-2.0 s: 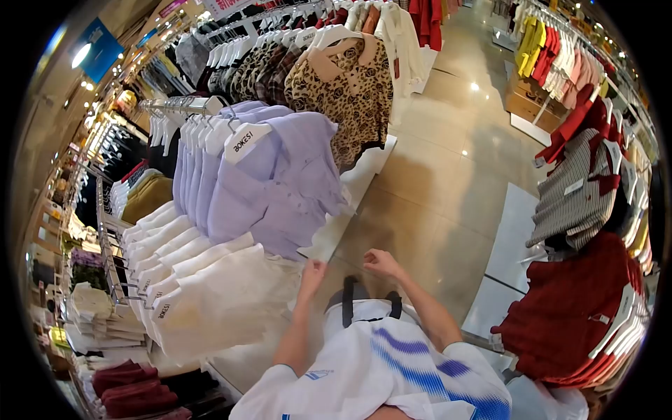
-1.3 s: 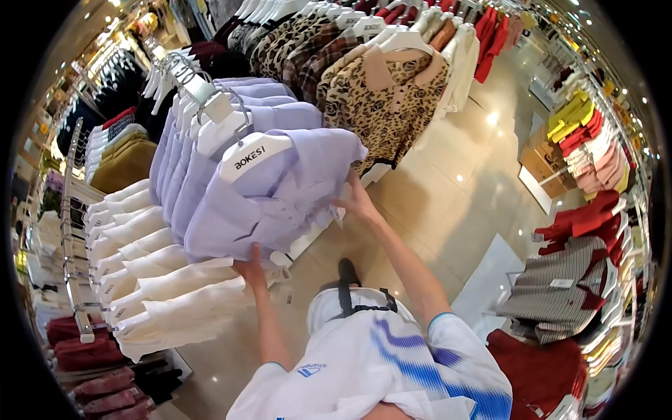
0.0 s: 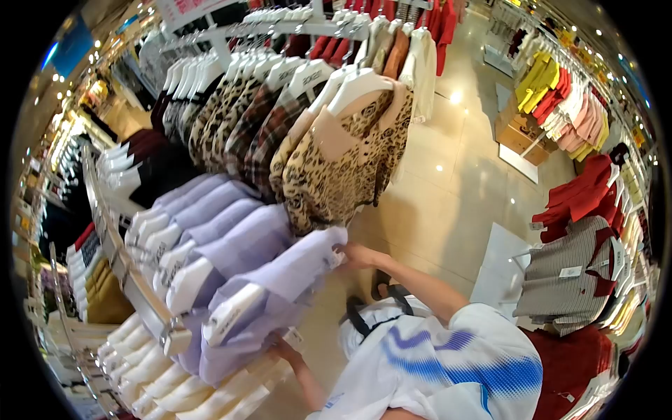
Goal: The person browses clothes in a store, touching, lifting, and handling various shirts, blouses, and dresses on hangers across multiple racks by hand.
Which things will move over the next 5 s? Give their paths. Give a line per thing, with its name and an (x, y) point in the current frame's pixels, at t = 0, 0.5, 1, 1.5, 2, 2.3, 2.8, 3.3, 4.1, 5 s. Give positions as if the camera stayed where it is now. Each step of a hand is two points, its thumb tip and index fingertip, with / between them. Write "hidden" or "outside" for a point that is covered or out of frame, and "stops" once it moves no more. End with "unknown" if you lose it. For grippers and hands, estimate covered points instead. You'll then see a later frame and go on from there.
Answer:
lavender collared shirt: (268, 299) (285, 308) stops
cream long-sleeved blouse with red tag: (423, 73) (423, 73) (407, 87) (412, 83) (407, 85) (393, 96) (386, 101) (385, 108) (395, 104) (401, 87)
left hand: (275, 330)/(271, 333) (341, 300)/(340, 302) (424, 184)/(419, 188) (434, 151)/(426, 152) (402, 151)/(404, 154) (397, 154)/(389, 155) (390, 170)/(375, 175) (394, 177)/(384, 179) (429, 126)/(420, 129) (445, 89)/(441, 87)
right hand: (337, 267)/(333, 248) (405, 139)/(412, 129) (414, 144)/(413, 143) (426, 139)/(425, 137) (433, 139)/(431, 139) (445, 106)/(443, 104) (434, 85)/(434, 80) (440, 86)/(438, 89) (440, 91)/(434, 93) (455, 83)/(450, 72)

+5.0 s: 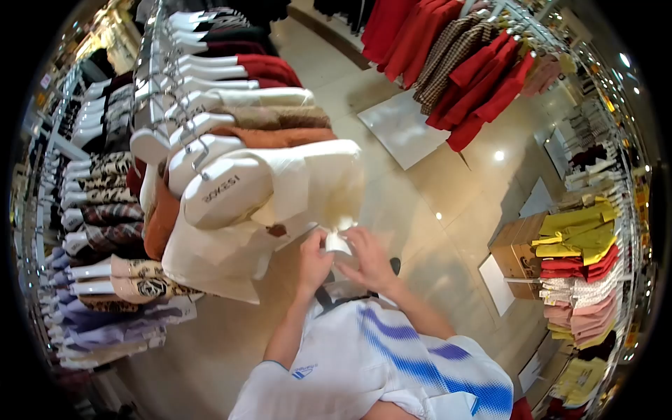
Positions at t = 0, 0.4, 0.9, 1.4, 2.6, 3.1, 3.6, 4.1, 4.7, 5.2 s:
cream long-sleeved blouse with red tag: (257, 210) (262, 214) (262, 215) (266, 215) (267, 216) (292, 220) (298, 224) (310, 222) (281, 219) (262, 223)
left hand: (333, 246)/(329, 240) (334, 257)/(329, 245) (336, 240)/(335, 241) (330, 235)/(334, 231) (355, 238)/(349, 236) (401, 244)/(396, 240) (423, 252)/(422, 247) (448, 229)/(444, 234) (412, 209)/(409, 211) (380, 202)/(376, 197)
right hand: (344, 256)/(350, 231) (370, 245)/(369, 235) (368, 237)/(359, 238) (368, 230)/(355, 236) (403, 234)/(405, 230) (444, 227)/(445, 219) (448, 232)/(443, 229) (451, 227)/(444, 224) (429, 186)/(417, 190) (395, 189)/(389, 196)

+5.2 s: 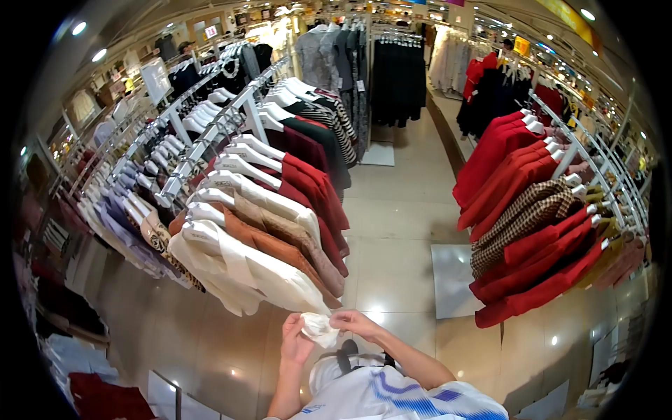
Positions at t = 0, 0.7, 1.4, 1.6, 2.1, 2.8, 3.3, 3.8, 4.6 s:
cream long-sleeved blouse with red tag: (236, 271) (245, 275) (254, 281) (253, 282) (245, 285) (244, 281) (67, 224) stops
left hand: (301, 320)/(302, 315) (339, 347)/(338, 345) (343, 357)/(340, 355) (355, 357)/(352, 359) (337, 349)/(335, 357) (292, 370)/(290, 374) (245, 398)/(248, 401) (185, 374)/(190, 380) (145, 326)/(149, 330)
right hand: (333, 323)/(328, 325) (348, 318)/(339, 315) (376, 327)/(362, 326) (380, 340)/(375, 334) (368, 333)/(367, 333) (320, 333)/(316, 332) (269, 349)/(265, 341) (186, 320)/(184, 311) (146, 255)/(153, 246)

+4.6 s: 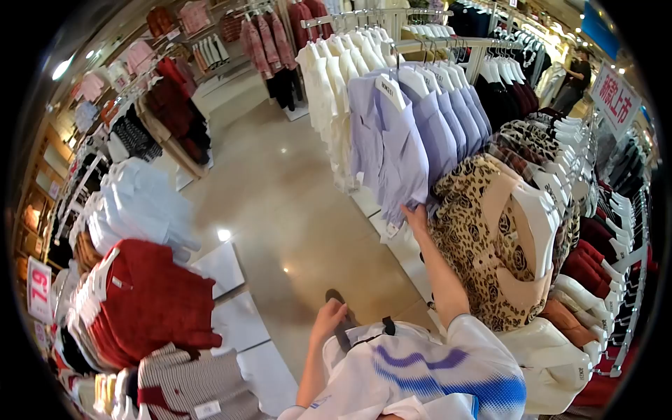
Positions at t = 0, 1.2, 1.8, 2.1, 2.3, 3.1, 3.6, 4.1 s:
white short-sleeved top: (323, 110) (314, 89) (329, 98) (330, 101) (329, 98) (333, 104) (334, 116) (330, 107)
left hand: (346, 305)/(343, 309) (267, 212)/(266, 218) (269, 156)/(266, 161) (282, 145)/(281, 148) (296, 119)/(295, 121) (306, 111)/(313, 110) (297, 133)/(304, 134) (294, 118)/(297, 122)
right hand: (402, 205)/(415, 199) (330, 136)/(343, 125) (334, 144)/(338, 145) (333, 145)/(336, 141) (335, 141)/(339, 137) (324, 150)/(334, 152) (309, 154)/(318, 157) (314, 150)/(319, 158)

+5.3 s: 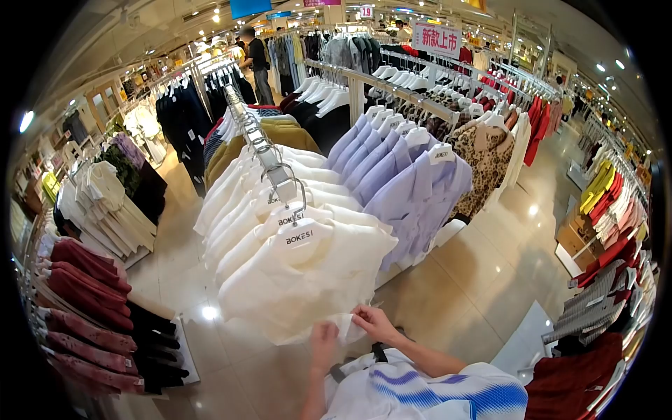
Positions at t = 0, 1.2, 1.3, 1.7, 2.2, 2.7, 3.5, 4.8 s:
left hand: (337, 327)/(335, 326) (314, 331)/(307, 329) (320, 339)/(313, 334) (321, 342)/(317, 342) (331, 351)/(327, 349) (338, 405)/(337, 403) outside outside
right hand: (353, 317)/(354, 319) (347, 320)/(343, 317) (348, 330)/(343, 317) (346, 325)/(353, 324) (329, 288)/(331, 297) (338, 323)/(346, 314) outside unknown

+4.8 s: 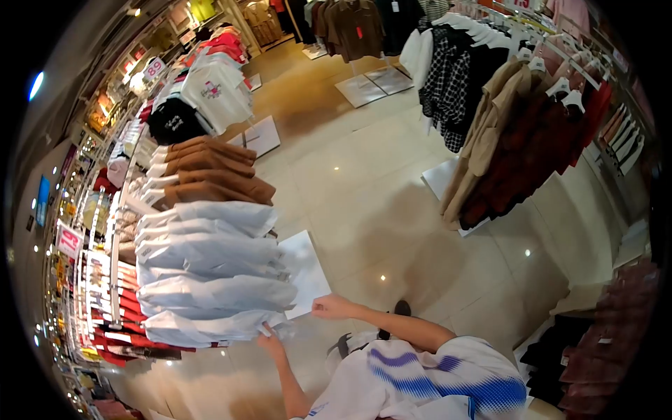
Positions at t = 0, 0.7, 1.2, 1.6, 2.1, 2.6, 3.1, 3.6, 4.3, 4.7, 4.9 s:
pale blue shirt: (210, 328) (300, 295) hidden hidden hidden hidden hidden hidden hidden hidden hidden
dark red patterned dress: (525, 152) (525, 152) (533, 159) (539, 157) (537, 165) (531, 167) (529, 159) (525, 163) (519, 166) (514, 158) (506, 158)
left hand: (268, 322)/(269, 329) (431, 247)/(426, 249) (534, 161)/(523, 150) (540, 151)/(538, 150) (541, 155)/(540, 139) (537, 157)/(534, 153) (543, 142)/(541, 140) (550, 137)/(545, 136) (539, 128)/(539, 139) (533, 140)/(531, 144) (529, 140)/(527, 140)
right hand: (314, 313)/(317, 310) (446, 253)/(444, 252) (517, 218)/(518, 217) (542, 157)/(553, 140) (549, 152)/(547, 153) (546, 156)/(552, 146) (559, 152)/(560, 148) (557, 140)/(553, 145) (545, 171)/(544, 169) (541, 165)/(535, 165) (551, 174)/(546, 174)

